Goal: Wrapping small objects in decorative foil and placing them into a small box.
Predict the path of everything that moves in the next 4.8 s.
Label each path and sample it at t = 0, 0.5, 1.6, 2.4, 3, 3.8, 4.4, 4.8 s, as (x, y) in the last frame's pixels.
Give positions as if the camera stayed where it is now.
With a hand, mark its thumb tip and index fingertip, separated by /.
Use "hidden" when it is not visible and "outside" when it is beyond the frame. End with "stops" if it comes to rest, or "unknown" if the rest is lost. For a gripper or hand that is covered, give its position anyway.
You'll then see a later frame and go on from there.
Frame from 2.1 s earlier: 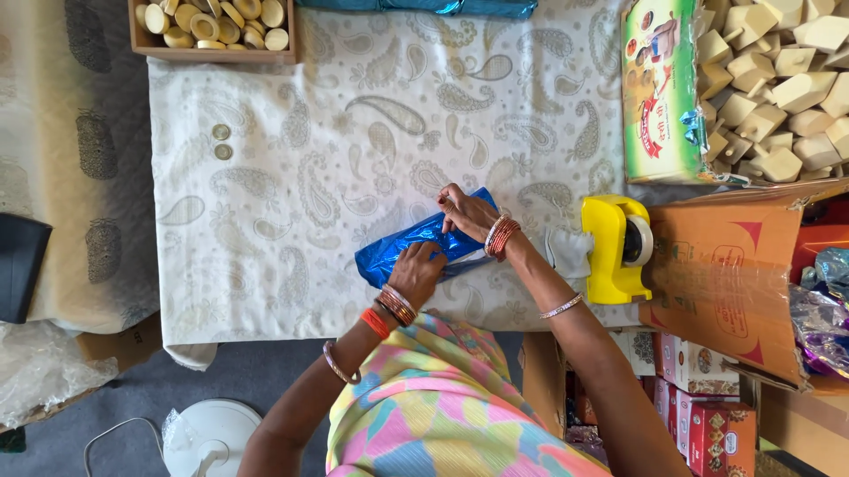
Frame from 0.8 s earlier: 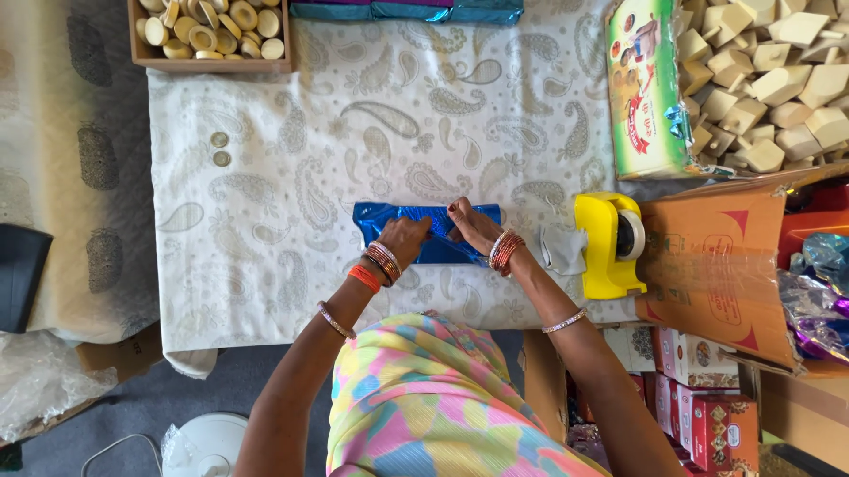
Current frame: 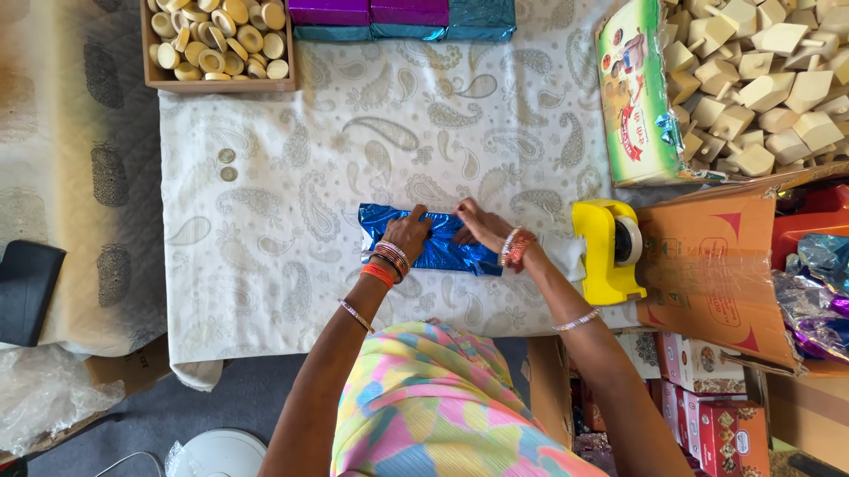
left hand: (420, 232)/(427, 226) (422, 233)/(424, 228) (426, 243)/(418, 231) (426, 244)/(423, 222) (427, 246)/(418, 219) (420, 254)/(420, 211) (414, 242)/(401, 234) (391, 267)/(381, 259)
right hand: (461, 208)/(458, 219) (475, 246)/(471, 236) (446, 283)/(450, 261) (451, 238)/(472, 200) (487, 267)/(478, 262) (451, 254)/(442, 246) (449, 243)/(434, 235) (444, 247)/(432, 240)

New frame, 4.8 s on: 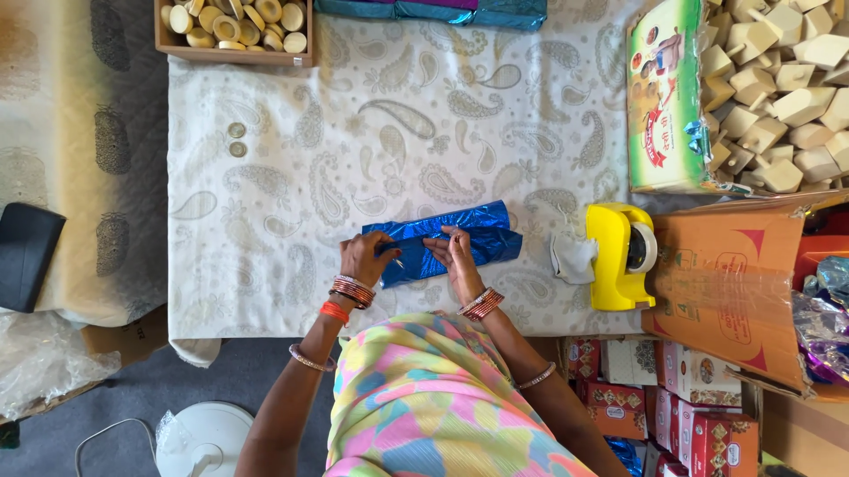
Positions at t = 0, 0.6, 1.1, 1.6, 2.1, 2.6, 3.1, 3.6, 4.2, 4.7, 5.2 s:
left hand: (400, 252)/(390, 245) (388, 245)/(384, 236) (410, 254)/(409, 226) (412, 250)/(409, 225) stops
right hand: (456, 237)/(443, 228) (437, 241)/(426, 227) (442, 236)/(430, 225) (437, 244)/(434, 244) (426, 239)/(425, 231) (422, 240)/(419, 231) (419, 241)/(415, 228) (418, 244)/(413, 230) (412, 272)/(414, 234) (420, 272)/(428, 234) (450, 287)/(453, 273)

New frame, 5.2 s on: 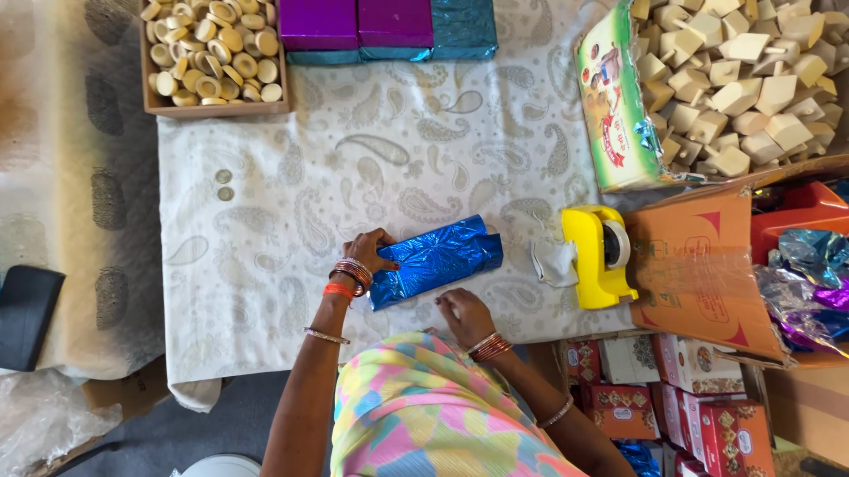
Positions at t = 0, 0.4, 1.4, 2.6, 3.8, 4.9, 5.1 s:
box wrapped in blue foil: (428, 261) (434, 251) (433, 225) stops
left hand: (398, 270)/(392, 246) (413, 278)/(393, 262) (410, 259)/(400, 261) (405, 281)/(418, 270) (399, 261)/(396, 254) (416, 260)/(397, 246) (418, 264)/(396, 248)
right hand: (439, 306)/(441, 292) (460, 269)/(462, 256) (453, 264)/(462, 254) (472, 275)/(451, 265) (463, 267)/(467, 253) (451, 262)/(470, 243) (454, 263)/(471, 245)

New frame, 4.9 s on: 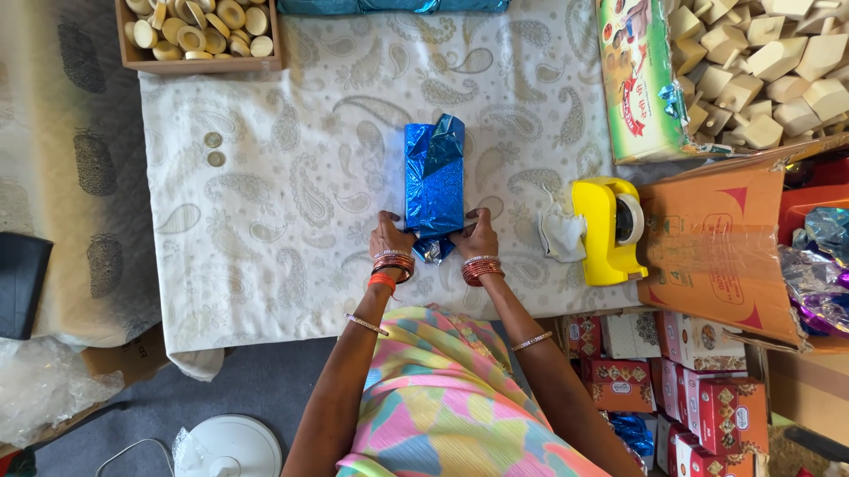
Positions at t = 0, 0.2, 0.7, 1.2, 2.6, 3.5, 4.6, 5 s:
box wrapped in blue foil: (434, 191) (432, 192) (425, 234) (422, 231) stops
left hand: (414, 233)/(394, 218) (416, 237)/(393, 220) (411, 276)/(386, 252) (392, 281)/(403, 253) (405, 273)/(413, 244) (396, 266)/(408, 246) (401, 267)/(414, 254) (404, 265)/(409, 251)
right hand: (451, 235)/(471, 216) (453, 237)/(472, 218) (452, 269)/(469, 241) (465, 264)/(452, 243) (464, 267)/(444, 259) (457, 266)/(439, 263) (455, 265)/(446, 265) (469, 260)/(444, 247)

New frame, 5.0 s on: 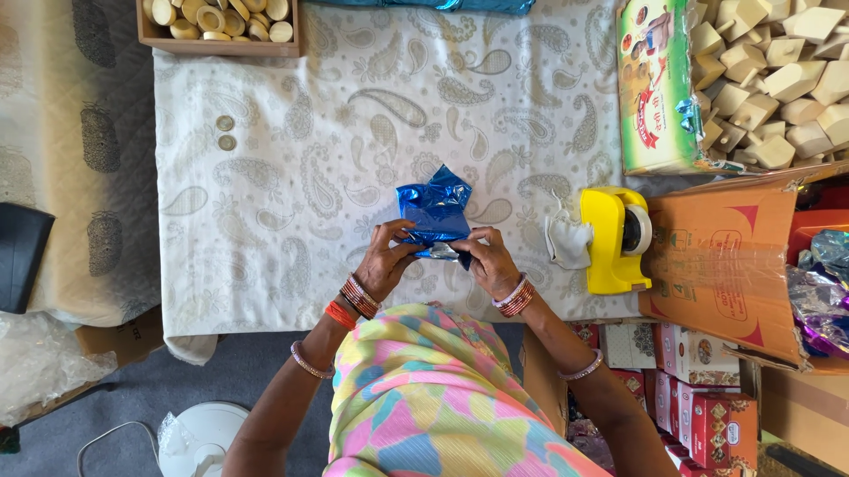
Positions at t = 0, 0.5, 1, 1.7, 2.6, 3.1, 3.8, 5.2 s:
left hand: (415, 259)/(422, 246) (422, 262)/(420, 247) (419, 252)/(421, 242) (422, 248)/(423, 239) (421, 248)/(432, 235) (419, 238)/(421, 231) (414, 252)/(400, 232) (395, 236)/(403, 233)
right hand: (478, 258)/(456, 244) (476, 258)/(459, 242) (473, 240)/(455, 235) (462, 240)/(458, 229) (460, 241)/(455, 227) (455, 240)/(451, 227) (456, 234)/(450, 220) (459, 233)/(450, 220)

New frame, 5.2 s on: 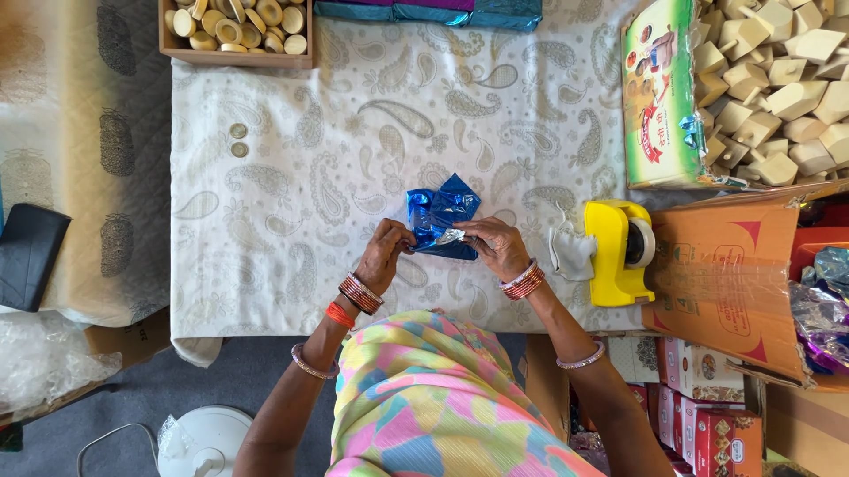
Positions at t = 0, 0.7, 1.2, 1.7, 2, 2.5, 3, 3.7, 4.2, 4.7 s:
left hand: (404, 243)/(412, 240) (409, 247)/(411, 243) (399, 240)/(410, 233) (411, 244)/(409, 237) (415, 248)/(412, 235) (421, 240)/(420, 231) (423, 242)/(431, 224) (420, 240)/(419, 234) (423, 231)/(416, 226) (424, 233)/(418, 225)

